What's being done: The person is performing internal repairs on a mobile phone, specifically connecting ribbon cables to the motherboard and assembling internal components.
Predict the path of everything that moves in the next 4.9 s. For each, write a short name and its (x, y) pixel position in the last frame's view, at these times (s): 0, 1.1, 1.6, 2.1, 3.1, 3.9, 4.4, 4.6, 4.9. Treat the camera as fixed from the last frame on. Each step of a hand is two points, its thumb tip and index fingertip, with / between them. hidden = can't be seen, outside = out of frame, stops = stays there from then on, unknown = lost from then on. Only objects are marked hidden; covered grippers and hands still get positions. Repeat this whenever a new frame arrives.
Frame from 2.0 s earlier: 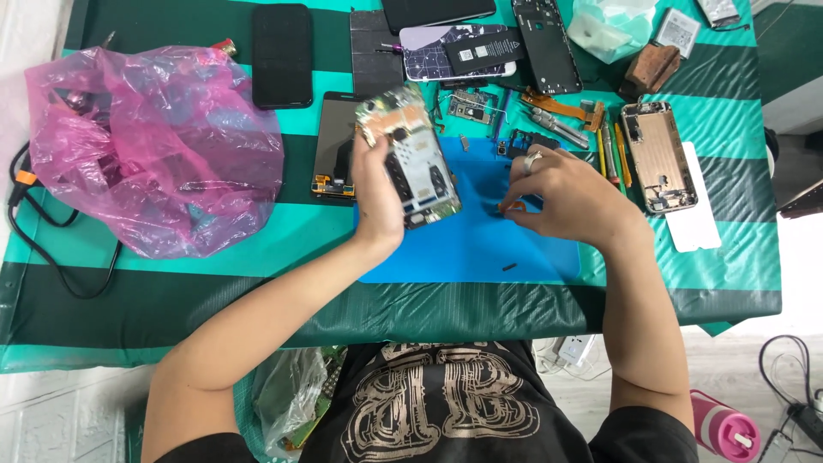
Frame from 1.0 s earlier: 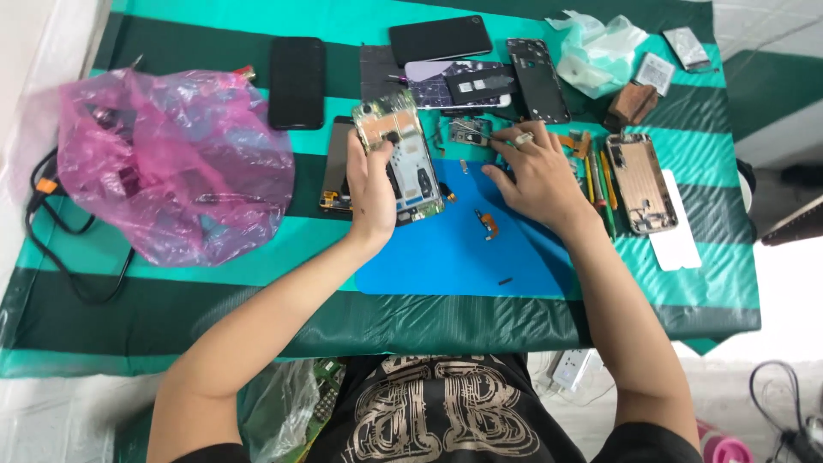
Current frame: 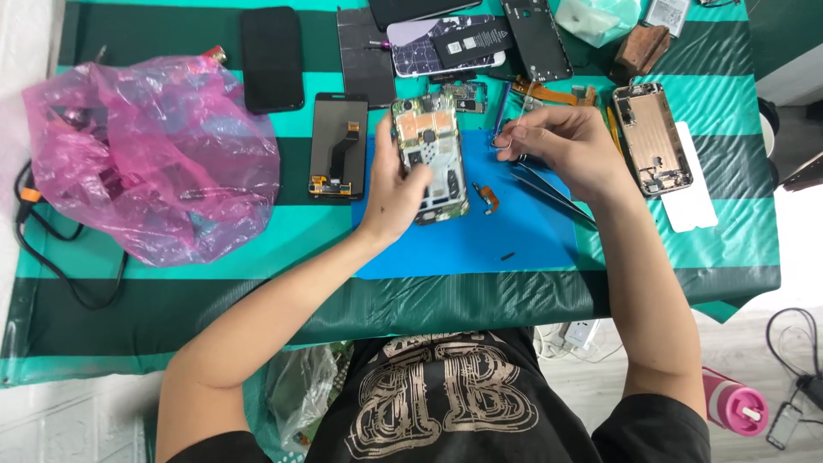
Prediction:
opened phone chassis with motherboard: (431, 157) (454, 117) (462, 117) (459, 113) (456, 118) (454, 118) (451, 119) (450, 118) (458, 122)
thin white antenna cable: (521, 118) (492, 140) (490, 144) (493, 144) (489, 143) (487, 143) (493, 142) (488, 145) (483, 161)
left hand: (425, 173)/(395, 104) (445, 161)/(424, 111) (450, 161)/(433, 107) (444, 154)/(425, 98) (457, 175)/(425, 98) (462, 172)/(422, 95) (459, 170)/(421, 99) (449, 171)/(419, 100) (448, 171)/(428, 102)
right hand: (509, 135)/(505, 131) (485, 153)/(480, 152) (486, 153)/(478, 153) (490, 145)/(485, 149) (484, 149)/(480, 152) (482, 151)/(477, 151) (494, 143)/(484, 142) (499, 141)/(487, 139) (498, 144)/(484, 151)

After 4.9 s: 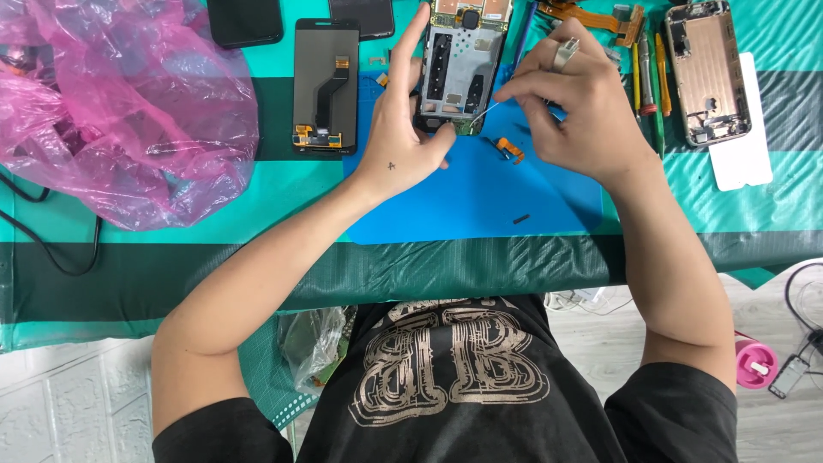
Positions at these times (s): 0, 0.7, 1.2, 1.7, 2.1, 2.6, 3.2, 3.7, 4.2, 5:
opened phone chassis with motherboard: (464, 54) (465, 52) (449, 45) (446, 41) (455, 46) (454, 45) (454, 47) (452, 48) (448, 49) (437, 38)
thin white antenna cable: (495, 105) (493, 98) (531, 51) (503, 79) (489, 91) (490, 88) (488, 92) (487, 92) (489, 92) (501, 92)
left hand: (452, 118)/(425, 27) (459, 115)/(421, 26) (444, 114)/(402, 22) (455, 114)/(396, 18) (461, 122)/(408, 22) (462, 117)/(406, 22) (461, 115)/(406, 23) (467, 113)/(408, 21) (461, 111)/(403, 18) (455, 101)/(382, 20)
right hand: (514, 83)/(497, 93) (517, 80)/(500, 90) (527, 69)/(530, 38) (491, 90)/(493, 90) (485, 92)/(491, 89) (486, 93)/(494, 86) (486, 95)/(493, 89) (485, 95)/(491, 89) (483, 98)/(488, 89) (488, 96)/(496, 87)

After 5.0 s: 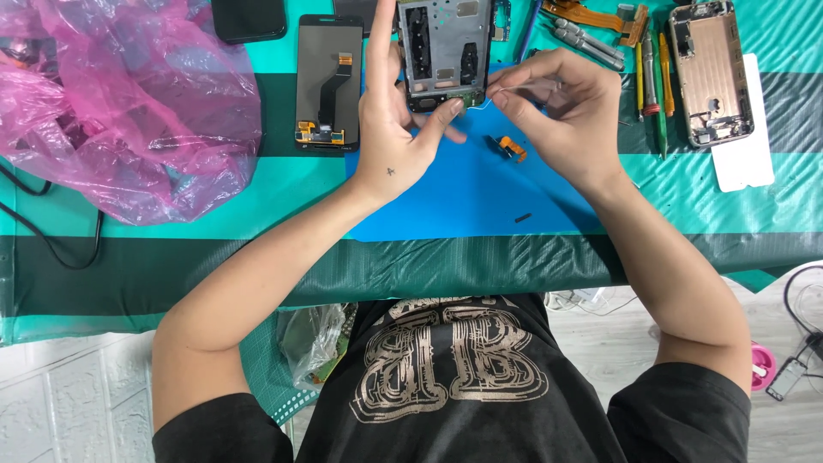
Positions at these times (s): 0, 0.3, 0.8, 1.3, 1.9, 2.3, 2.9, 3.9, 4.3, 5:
thin white antenna cable: (507, 89) (512, 94) (510, 103) (511, 108) (508, 105) (510, 108) (515, 105) (502, 130) (504, 126) (513, 124)
right hand: (494, 93)/(502, 84) (499, 94)/(510, 91) (491, 100)/(505, 95) (493, 102)/(503, 100) (489, 104)/(502, 101) (491, 105)/(502, 105) (492, 102)/(504, 103) (474, 109)/(491, 98) (475, 110)/(498, 89) (475, 117)/(501, 74)

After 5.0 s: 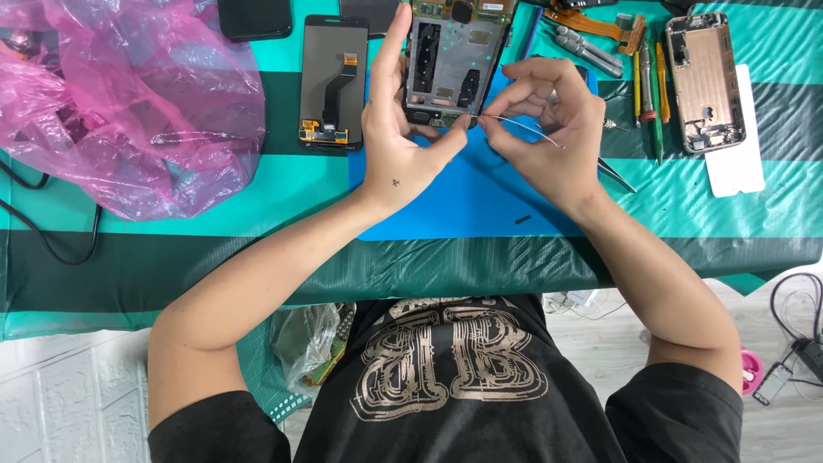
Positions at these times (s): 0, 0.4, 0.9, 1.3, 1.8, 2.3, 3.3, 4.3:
opened phone chassis with motherboard: (457, 49) (452, 52) (441, 55) (444, 49) (452, 50) (457, 52) (478, 65) (477, 62)
thin white antenna cable: (518, 125) (501, 101) (501, 105) (501, 100) (511, 101) (509, 103) (503, 103) (513, 82)
left hand: (467, 111)/(405, 28) (466, 115)/(404, 27) (460, 118)/(397, 33) (464, 113)/(404, 28) (470, 115)/(409, 31) (477, 118)/(414, 33) (486, 136)/(437, 46) (482, 126)/(435, 52)
right hand: (480, 118)/(508, 76) (473, 121)/(500, 82) (473, 127)/(484, 95) (480, 121)/(489, 92) (485, 111)/(489, 99) (489, 106)/(495, 99) (495, 98)/(509, 91) (513, 75)/(516, 84)

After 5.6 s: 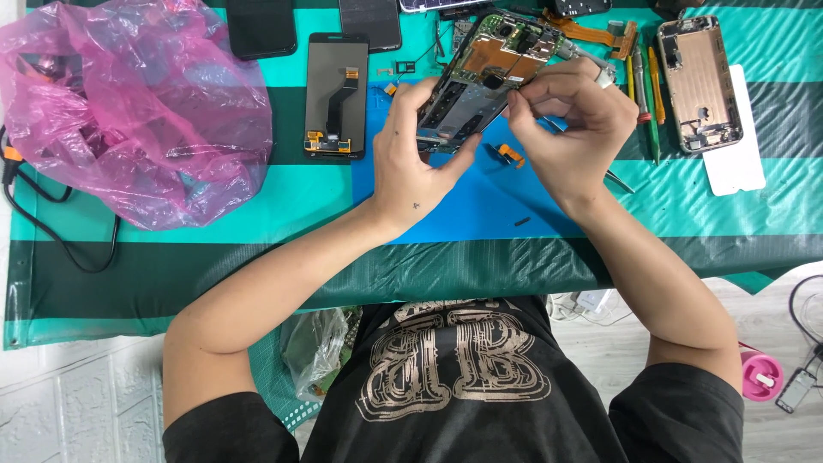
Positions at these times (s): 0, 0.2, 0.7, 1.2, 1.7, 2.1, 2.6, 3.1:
right hand: (513, 82)/(523, 102) (513, 82)/(522, 103) (511, 79)/(523, 102) (508, 87)/(515, 103) (509, 111)/(522, 101) (517, 108)/(525, 107) (522, 105)/(529, 106) (513, 106)/(526, 105)

